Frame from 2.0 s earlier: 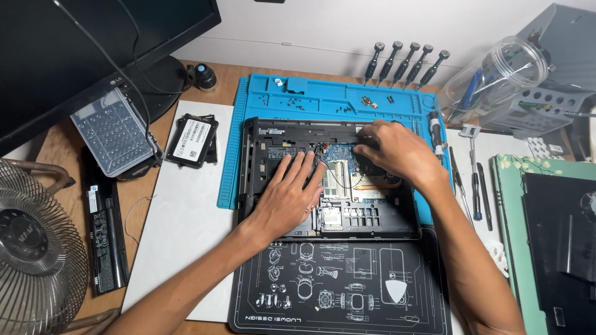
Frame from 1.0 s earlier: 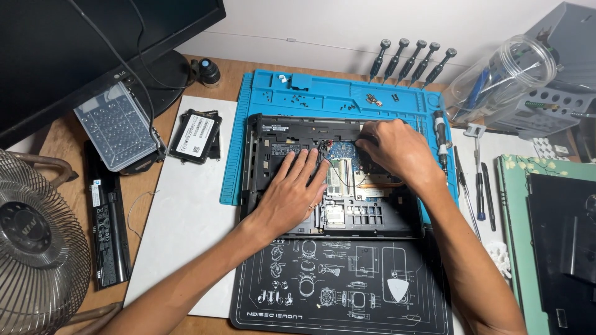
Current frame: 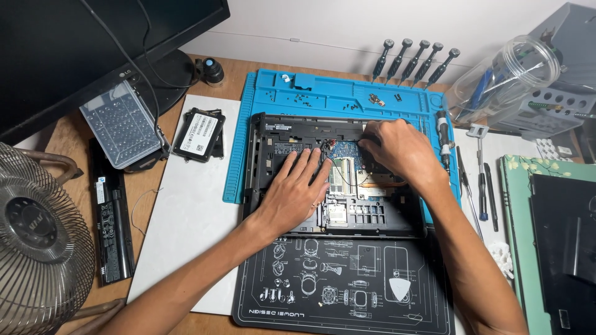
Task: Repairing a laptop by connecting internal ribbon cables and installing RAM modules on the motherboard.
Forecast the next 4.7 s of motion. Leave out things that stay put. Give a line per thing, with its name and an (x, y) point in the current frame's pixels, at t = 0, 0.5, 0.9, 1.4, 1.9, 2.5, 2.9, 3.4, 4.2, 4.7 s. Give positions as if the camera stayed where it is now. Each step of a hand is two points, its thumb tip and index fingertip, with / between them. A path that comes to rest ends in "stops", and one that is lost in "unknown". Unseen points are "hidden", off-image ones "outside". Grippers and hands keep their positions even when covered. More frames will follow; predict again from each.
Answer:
black screwdriver with blue cap: (481, 184) (481, 184) (481, 184) (481, 184) (481, 184) (481, 184) (481, 184) hidden hidden (538, 160)
right hand: (371, 145)/(369, 137) (371, 143)/(369, 136) (371, 144)/(370, 136) (372, 143)/(370, 136) (372, 143)/(370, 136) (373, 144)/(371, 137) (373, 146)/(371, 138) (417, 135)/(411, 130) (480, 188)/(494, 175) (532, 161)/(541, 159)

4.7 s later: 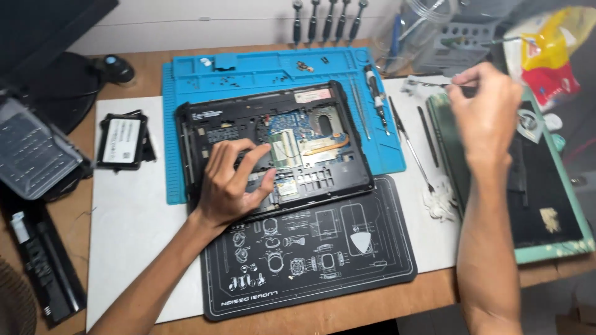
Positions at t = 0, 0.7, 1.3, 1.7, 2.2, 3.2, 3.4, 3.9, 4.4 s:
black screwdriver with blue cap: (453, 86) (468, 34) (334, 133) (293, 162) (281, 163) (266, 158) (273, 153) (269, 150) (272, 156)
left hand: (273, 168)/(266, 149) (274, 164)/(268, 147) (271, 164)/(269, 153) (271, 163)/(272, 157) (268, 160)/(270, 160) (269, 166)/(271, 160) (272, 166)/(274, 162) (272, 177)/(277, 174) (273, 177)/(277, 178)
right hand: (451, 87)/(457, 84) (480, 26)/(483, 17) (355, 120)/(392, 101) (306, 162)/(321, 149) (288, 168)/(295, 144) (282, 156)/(284, 142) (275, 173)/(286, 147) (283, 153)/(287, 138) (284, 156)/(289, 136)

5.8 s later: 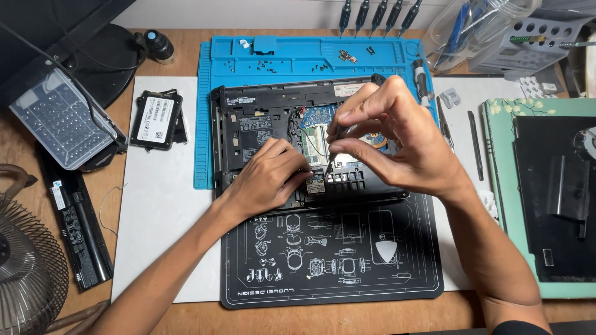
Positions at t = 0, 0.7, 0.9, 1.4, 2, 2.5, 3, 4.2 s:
black screwdriver with blue cap: (333, 151) (333, 144) (333, 153) (337, 165) (330, 159) (330, 159) (336, 155) (332, 141)
right hand: (338, 149)/(354, 122) (328, 154)/(358, 126) (331, 171)/(353, 141) (339, 188)/(357, 164) (337, 181)/(346, 160) (339, 169)/(350, 152) (336, 175)/(346, 152) (349, 137)/(368, 110)

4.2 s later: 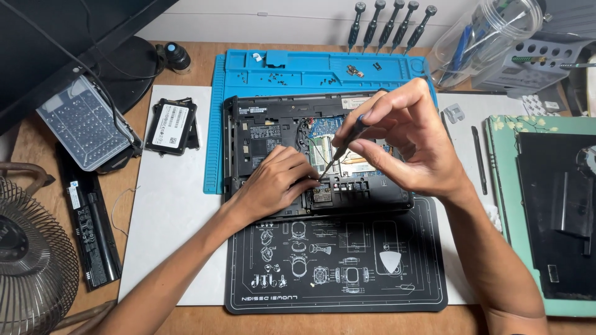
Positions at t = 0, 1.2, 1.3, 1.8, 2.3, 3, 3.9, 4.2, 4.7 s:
black screwdriver with blue cap: (342, 149) (363, 120) (363, 120) (371, 115) (391, 100) (396, 91) stops
tiny black screw: hidden (317, 177) (317, 177) (308, 157) (276, 121) hidden hidden hidden hidden
left hand: (319, 185)/(313, 180) (317, 179)/(314, 177) (316, 178)/(314, 176) (307, 161)/(305, 158) (268, 125)/(269, 123) (244, 58)/(244, 63) (255, 79)/(258, 82) (250, 74)/(258, 73) (261, 78)/(261, 80)
right hand: (357, 146)/(376, 121) (383, 111)/(424, 86) (385, 110)/(426, 85) (392, 103)/(441, 79) (421, 83)/(483, 62) (429, 70)/(491, 51) (425, 67)/(483, 45) (431, 70)/(495, 48) (428, 70)/(491, 50)

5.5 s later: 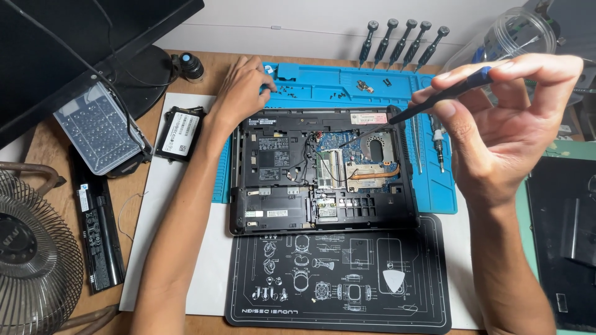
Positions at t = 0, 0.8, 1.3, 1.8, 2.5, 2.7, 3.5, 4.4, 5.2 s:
black screwdriver with blue cap: (407, 114) (409, 114) (408, 113) (408, 113) (405, 115) (404, 116) (408, 114) (390, 199) (390, 195)
left hand: (268, 91)/(275, 92) (278, 92)/(288, 90) (273, 96)/(296, 94) (270, 97)/(289, 89) (273, 96)/(291, 95) (272, 95)/(294, 94) (273, 94)/(297, 97) (274, 97)/(298, 87) (273, 98)/(292, 90)
right hand: (440, 97)/(508, 83) (443, 97)/(511, 83) (439, 97)/(507, 82) (441, 97)/(508, 81) (438, 98)/(506, 82) (439, 99)/(504, 83) (442, 98)/(509, 83) (330, 209)/(338, 201) (335, 201)/(332, 200)

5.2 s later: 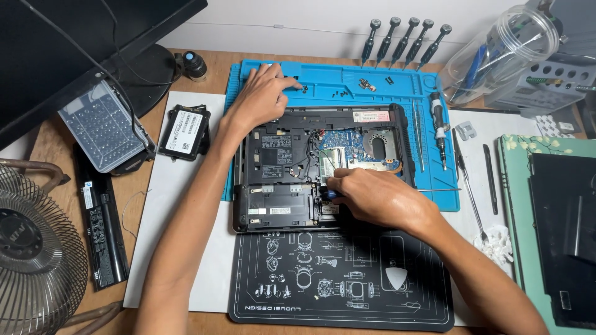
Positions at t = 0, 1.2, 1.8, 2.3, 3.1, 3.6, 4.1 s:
black screwdriver with blue cap: (393, 192) (428, 131) (375, 84) (353, 76) (421, 170) (411, 182) (406, 182)
small wireless card with white label: (330, 207) (372, 123) (331, 84) (310, 74) stops
left hand: (275, 96)/(295, 88) (276, 95)/(298, 87) (278, 96)/(295, 83) (281, 94)/(299, 78) (331, 139)/(334, 111) (326, 150)/(333, 116) (324, 151)/(335, 119)
right hand: (339, 198)/(336, 197) (393, 124)/(393, 125) (345, 79)/(342, 72) (321, 66)/(316, 61) (348, 179)/(347, 181) (347, 195)/(339, 192) (342, 194)/(332, 188)

